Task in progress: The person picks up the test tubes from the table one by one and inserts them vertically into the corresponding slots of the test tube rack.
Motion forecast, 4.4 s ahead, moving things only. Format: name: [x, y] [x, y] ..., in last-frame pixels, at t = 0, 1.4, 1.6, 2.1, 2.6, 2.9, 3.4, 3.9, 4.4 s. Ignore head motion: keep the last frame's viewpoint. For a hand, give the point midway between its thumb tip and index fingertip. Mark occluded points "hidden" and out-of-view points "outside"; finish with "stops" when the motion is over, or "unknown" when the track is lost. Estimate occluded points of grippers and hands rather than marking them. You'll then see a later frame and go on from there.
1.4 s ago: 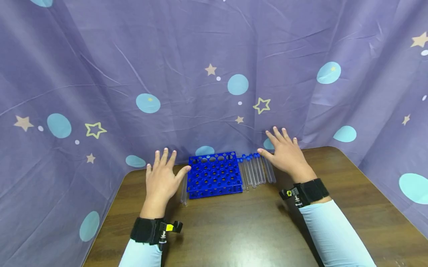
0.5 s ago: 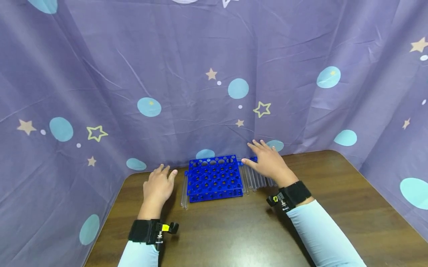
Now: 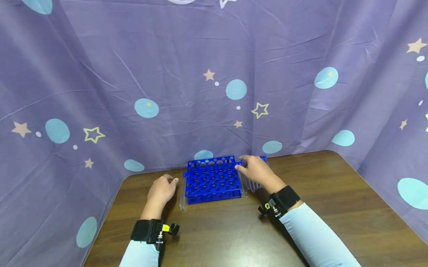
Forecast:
clear test tube with blue cap: [183, 191] [183, 190] [183, 190] [181, 190] [180, 190] [180, 191] [179, 191] [177, 186] [174, 173]
left hand: [170, 179] [178, 184] [178, 184] [176, 186] [175, 186] [176, 186] [176, 186] [172, 182] [168, 169]

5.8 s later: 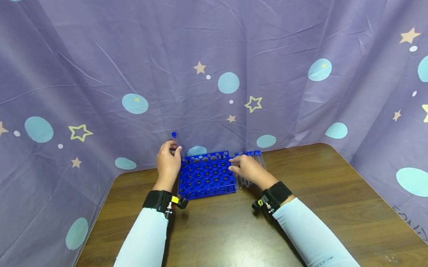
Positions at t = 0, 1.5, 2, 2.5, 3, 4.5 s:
left hand: [173, 145] [177, 155] [177, 162] [173, 173] [172, 179] [177, 179]
right hand: [223, 165] [223, 165] [223, 165] [223, 165] [224, 165] [234, 157]

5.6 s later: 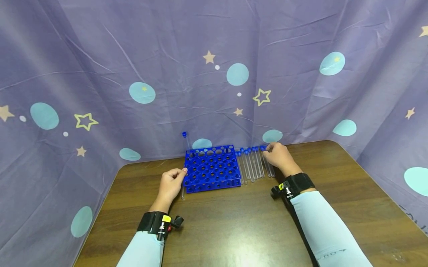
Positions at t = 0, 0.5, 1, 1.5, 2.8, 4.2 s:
clear test tube with blue cap: [270, 161] [269, 161] [271, 162] [271, 162] [271, 158] [265, 147]
right hand: [261, 153] [262, 156] [262, 157] [261, 157] [263, 154] [260, 142]

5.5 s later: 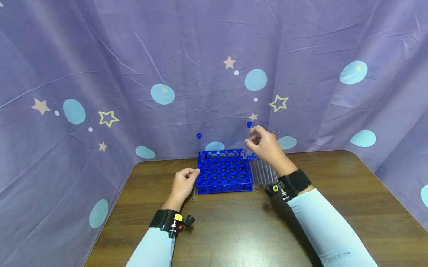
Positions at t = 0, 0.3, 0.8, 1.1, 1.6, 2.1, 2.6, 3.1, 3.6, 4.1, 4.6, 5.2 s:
clear test tube with blue cap: [247, 141] [237, 138] [218, 136] [215, 137] [210, 141] [209, 145] stops
right hand: [243, 138] [232, 134] [213, 132] [208, 133] [204, 137] [204, 143] [203, 146] [204, 145] [206, 146] [227, 145] [261, 145] [278, 150]

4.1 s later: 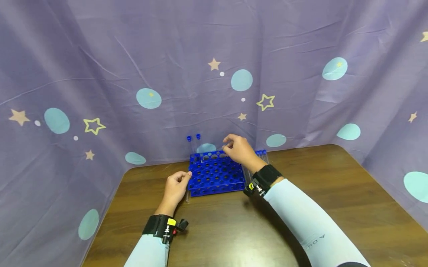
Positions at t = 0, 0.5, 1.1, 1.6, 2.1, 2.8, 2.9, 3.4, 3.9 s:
right hand: [218, 146] [251, 144] [268, 148] [266, 155] [264, 159] stops

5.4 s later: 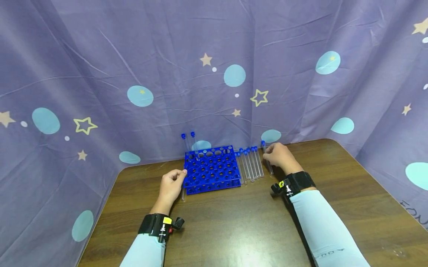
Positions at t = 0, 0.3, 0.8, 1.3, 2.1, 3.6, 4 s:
clear test tube with blue cap: [268, 158] [267, 155] [265, 150] [263, 146] [262, 141] [260, 138] [256, 135]
right hand: [261, 155] [261, 152] [259, 146] [258, 142] [257, 138] [254, 134] [250, 132]

